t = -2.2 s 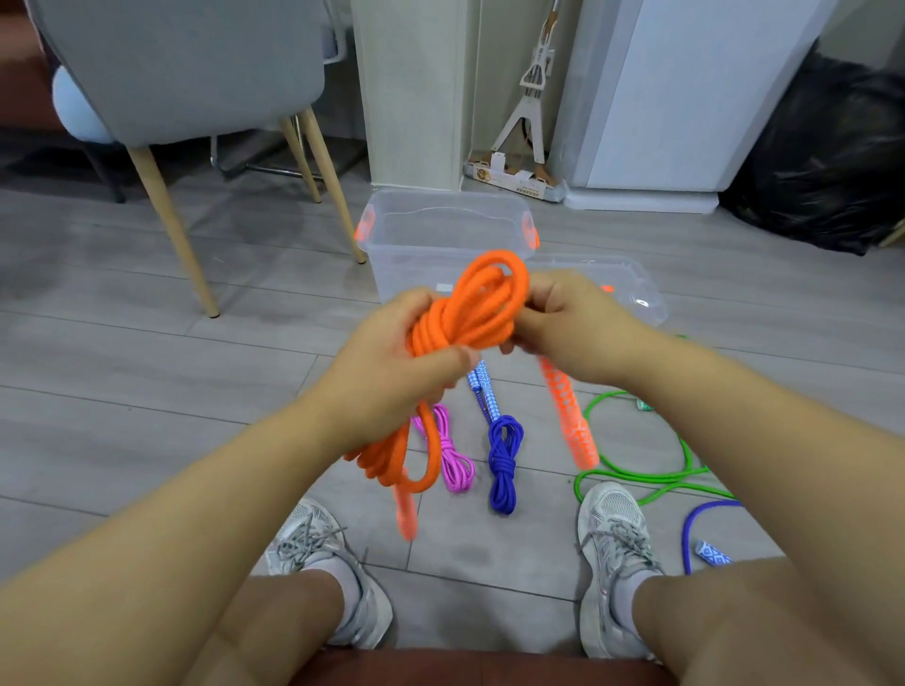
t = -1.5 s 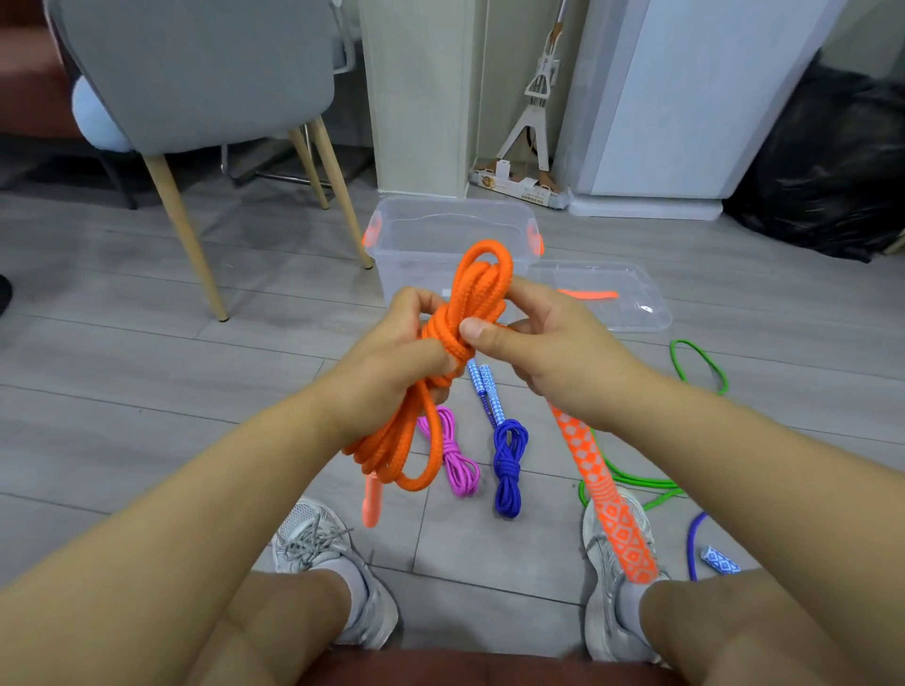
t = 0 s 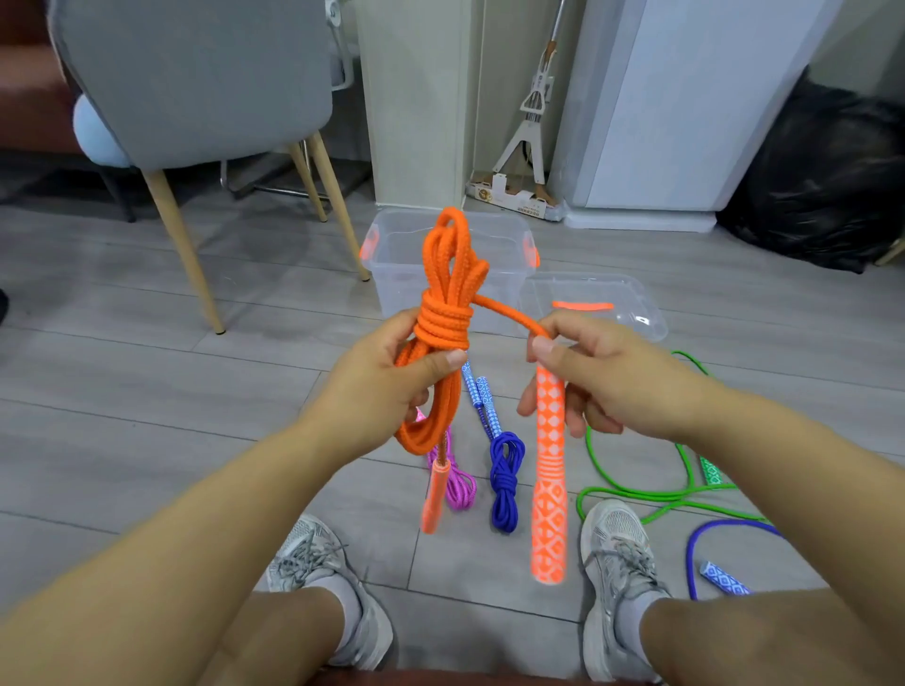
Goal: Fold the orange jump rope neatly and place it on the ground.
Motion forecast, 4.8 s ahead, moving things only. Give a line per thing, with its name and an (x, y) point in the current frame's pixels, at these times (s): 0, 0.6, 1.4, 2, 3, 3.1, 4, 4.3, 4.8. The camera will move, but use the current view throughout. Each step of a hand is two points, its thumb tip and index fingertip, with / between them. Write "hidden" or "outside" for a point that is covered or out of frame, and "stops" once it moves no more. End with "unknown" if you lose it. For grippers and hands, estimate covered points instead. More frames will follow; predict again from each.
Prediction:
orange jump rope: (444, 322) (469, 314) (477, 271) (468, 249) (488, 329) (486, 318) (491, 342) (503, 333) (531, 369)
left hand: (462, 356)/(461, 346) (480, 353)/(490, 317) (501, 303)/(465, 315) (484, 274)/(450, 306) (519, 354)/(518, 293) (530, 326)/(519, 290) (518, 378)/(522, 304) (492, 361)/(461, 342) (468, 408)/(424, 384)
right hand: (527, 343)/(535, 362) (581, 280)/(580, 269) (560, 262)/(589, 231) (529, 280)/(571, 251) (543, 283)/(539, 259) (537, 286)/(538, 271) (497, 310)/(511, 311) (549, 313)/(557, 310) (562, 356)/(594, 352)

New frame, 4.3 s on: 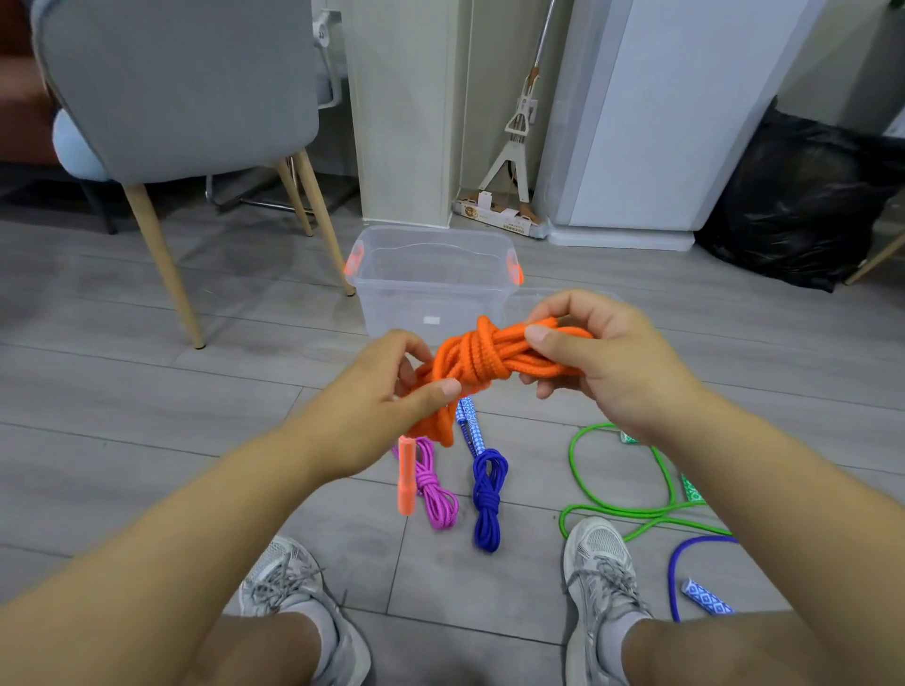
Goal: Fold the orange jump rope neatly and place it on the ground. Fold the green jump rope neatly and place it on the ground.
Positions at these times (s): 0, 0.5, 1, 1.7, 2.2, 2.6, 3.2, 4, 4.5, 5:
orange jump rope: (478, 355) (507, 390) (490, 444) (510, 460) (504, 462) (518, 465) (492, 471) (318, 336) (341, 468) (360, 519)
left hand: (466, 383)/(437, 363) (442, 430)/(400, 405) (407, 436)/(392, 430) (396, 450)/(389, 464) (436, 472)/(428, 475) (406, 466)/(400, 481) (411, 487)/(405, 487) (269, 449)/(256, 452) (258, 482)/(245, 485) (308, 458)/(295, 456)
right hand: (523, 335)/(530, 333) (537, 377)/(568, 373) (524, 449)/(513, 426) (542, 468)/(541, 451) (522, 468)/(541, 461) (547, 464)/(557, 453) (512, 460)/(515, 457) (329, 332)/(332, 316) (376, 488)/(371, 488) (406, 485)/(403, 471)

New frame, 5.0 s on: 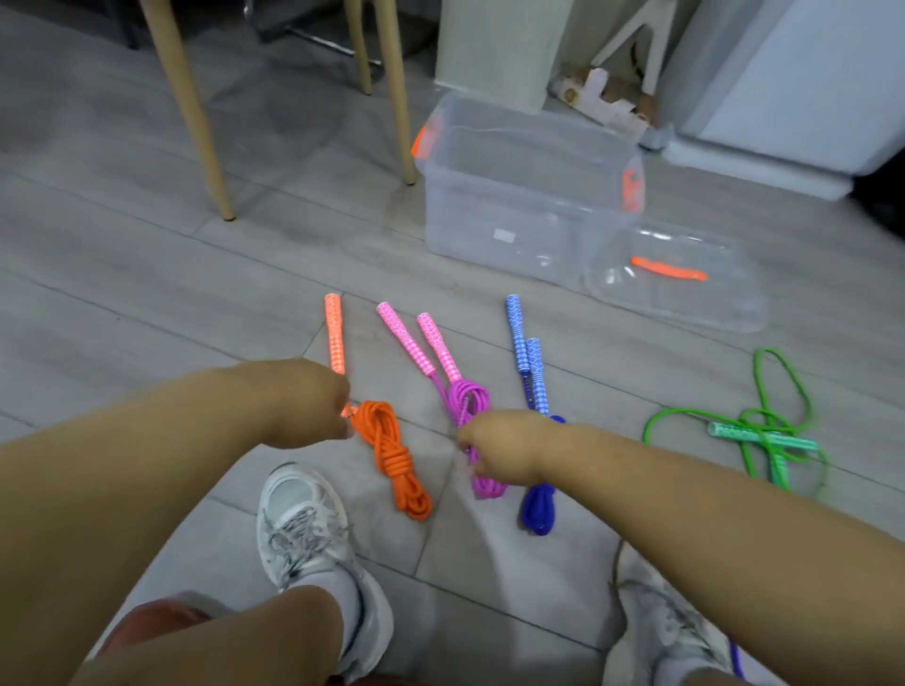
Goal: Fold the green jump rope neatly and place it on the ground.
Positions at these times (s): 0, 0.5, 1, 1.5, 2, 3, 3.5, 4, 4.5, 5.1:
green jump rope: (749, 431) (749, 431) (749, 431) (778, 432) (792, 434) (807, 421) (816, 475) (876, 579) (886, 451) (801, 596)
left hand: (360, 421)/(341, 408) (530, 418)/(511, 399) (613, 429)/(602, 420) (603, 438)/(591, 432) (613, 435)/(599, 429) (673, 338)/(658, 337) (728, 265)/(740, 274) (770, 323)/(882, 337) (516, 280)/(518, 329) (776, 373)/(790, 401)
right hand: (471, 461)/(466, 438) (725, 515)/(721, 487) (780, 506)/(784, 493) (748, 434)/(739, 419) (708, 443)/(716, 436) (883, 383)/(848, 361) (781, 515)/(779, 466) (751, 422)/(730, 396) outside (708, 493)/(719, 519)

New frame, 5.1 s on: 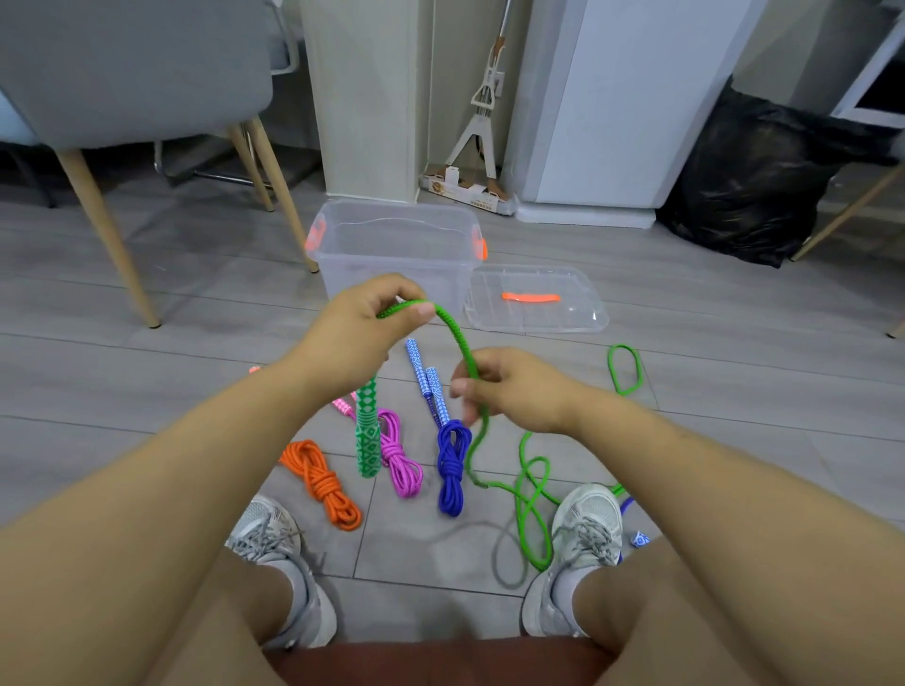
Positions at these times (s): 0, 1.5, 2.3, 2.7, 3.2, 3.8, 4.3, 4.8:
green jump rope: (478, 410) (439, 335) (418, 352) (425, 377) (424, 399) (420, 388) (409, 324) (382, 308)
left hand: (432, 304)/(430, 312) (369, 237)/(418, 243) (396, 238)/(409, 271) (343, 275)/(358, 272) (410, 304)/(413, 317) (428, 312)/(441, 330) (403, 333)/(407, 316) (401, 280)/(420, 301)
right hand: (451, 385)/(454, 395) (446, 347)/(428, 365) (435, 372)/(426, 391) (524, 409)/(547, 431) (471, 325)/(467, 337) (431, 328)/(431, 337) (492, 332)/(502, 347) (480, 312)/(481, 320)

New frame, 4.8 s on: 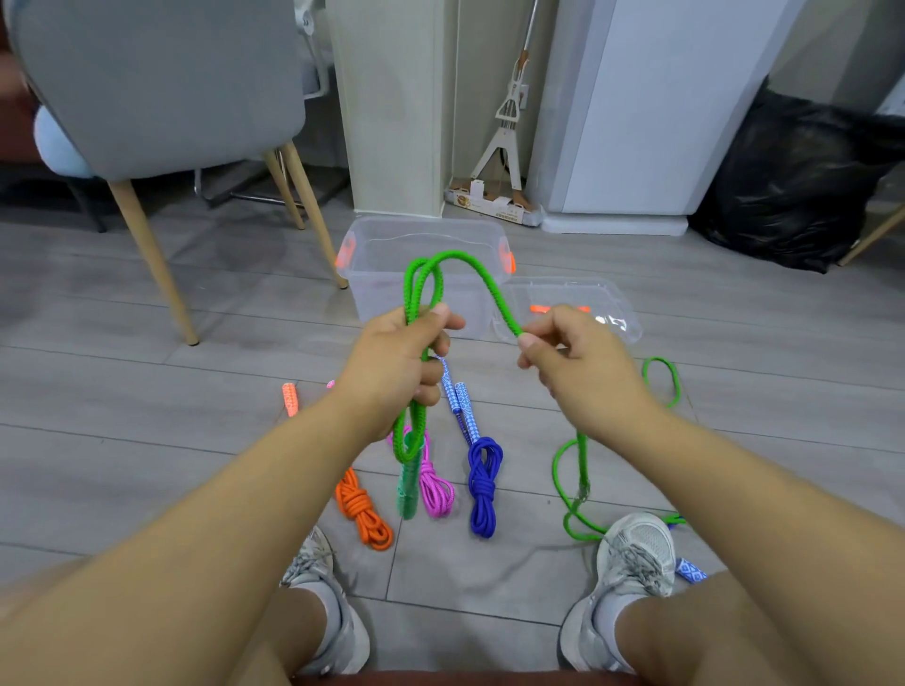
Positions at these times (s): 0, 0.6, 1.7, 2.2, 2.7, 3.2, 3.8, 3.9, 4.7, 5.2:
green jump rope: (420, 332) (427, 327) (438, 388) (425, 363) (391, 332) (429, 337) (400, 340) (392, 346) (420, 361) (425, 364)
left hand: (440, 304)/(459, 325) (432, 293)/(444, 312) (442, 301)/(456, 356) (488, 354)/(468, 383) (433, 314)/(408, 334) (450, 293)/(464, 315) (405, 284)/(431, 310) (395, 282)/(410, 310) (438, 309)/(439, 354) (478, 331)/(454, 364)
right hand: (519, 334)/(521, 343) (479, 361)/(485, 368) (468, 348)/(477, 371) (478, 359)/(492, 383) (532, 345)/(507, 313) (474, 351)/(462, 330) (497, 377)/(495, 388) (520, 393)/(519, 412) (461, 360)/(457, 389) (467, 328)/(467, 350)

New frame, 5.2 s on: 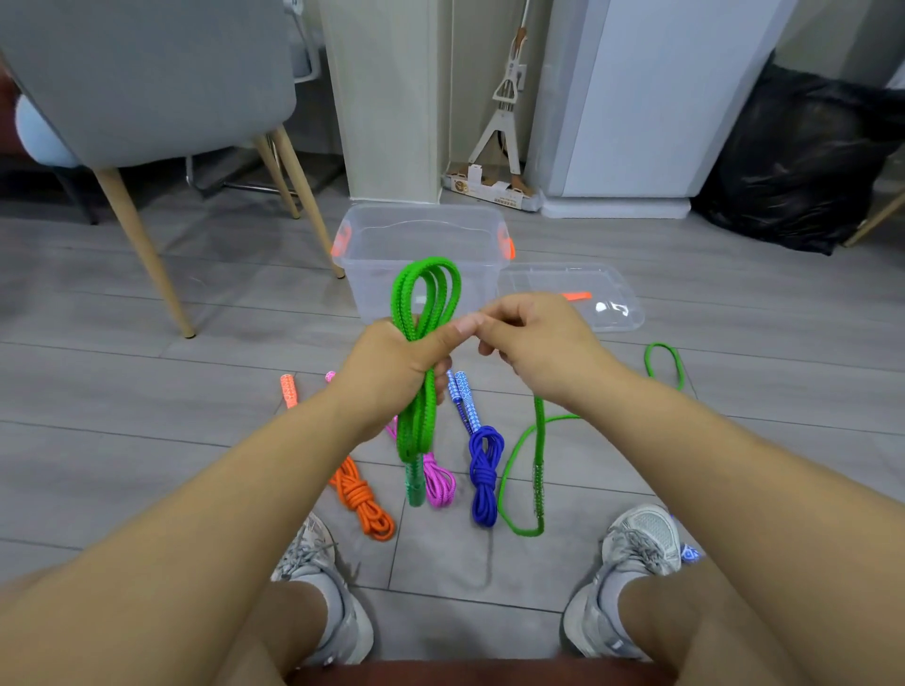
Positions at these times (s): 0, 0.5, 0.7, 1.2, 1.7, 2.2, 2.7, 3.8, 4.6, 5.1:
green jump rope: (421, 354) (350, 319) (363, 322) (413, 314) (409, 321) (332, 313) (405, 349) (361, 330) (428, 326) (388, 322)
left hand: (476, 318)/(451, 353) (408, 308)/(381, 301) (413, 301)/(391, 302) (456, 275)/(448, 303) (428, 277)/(448, 297) (349, 247)/(336, 281) (443, 309)/(431, 352) (402, 315)/(370, 321) (462, 298)/(464, 313) (403, 274)/(413, 294)
right hand: (465, 316)/(465, 338) (575, 372)/(562, 372) (554, 347)/(555, 341) (470, 333)/(464, 335) (477, 340)/(468, 349) (560, 386)/(557, 396) (477, 323)/(473, 357) (558, 361)/(549, 372) (449, 338)/(462, 343) (507, 379)/(494, 382)

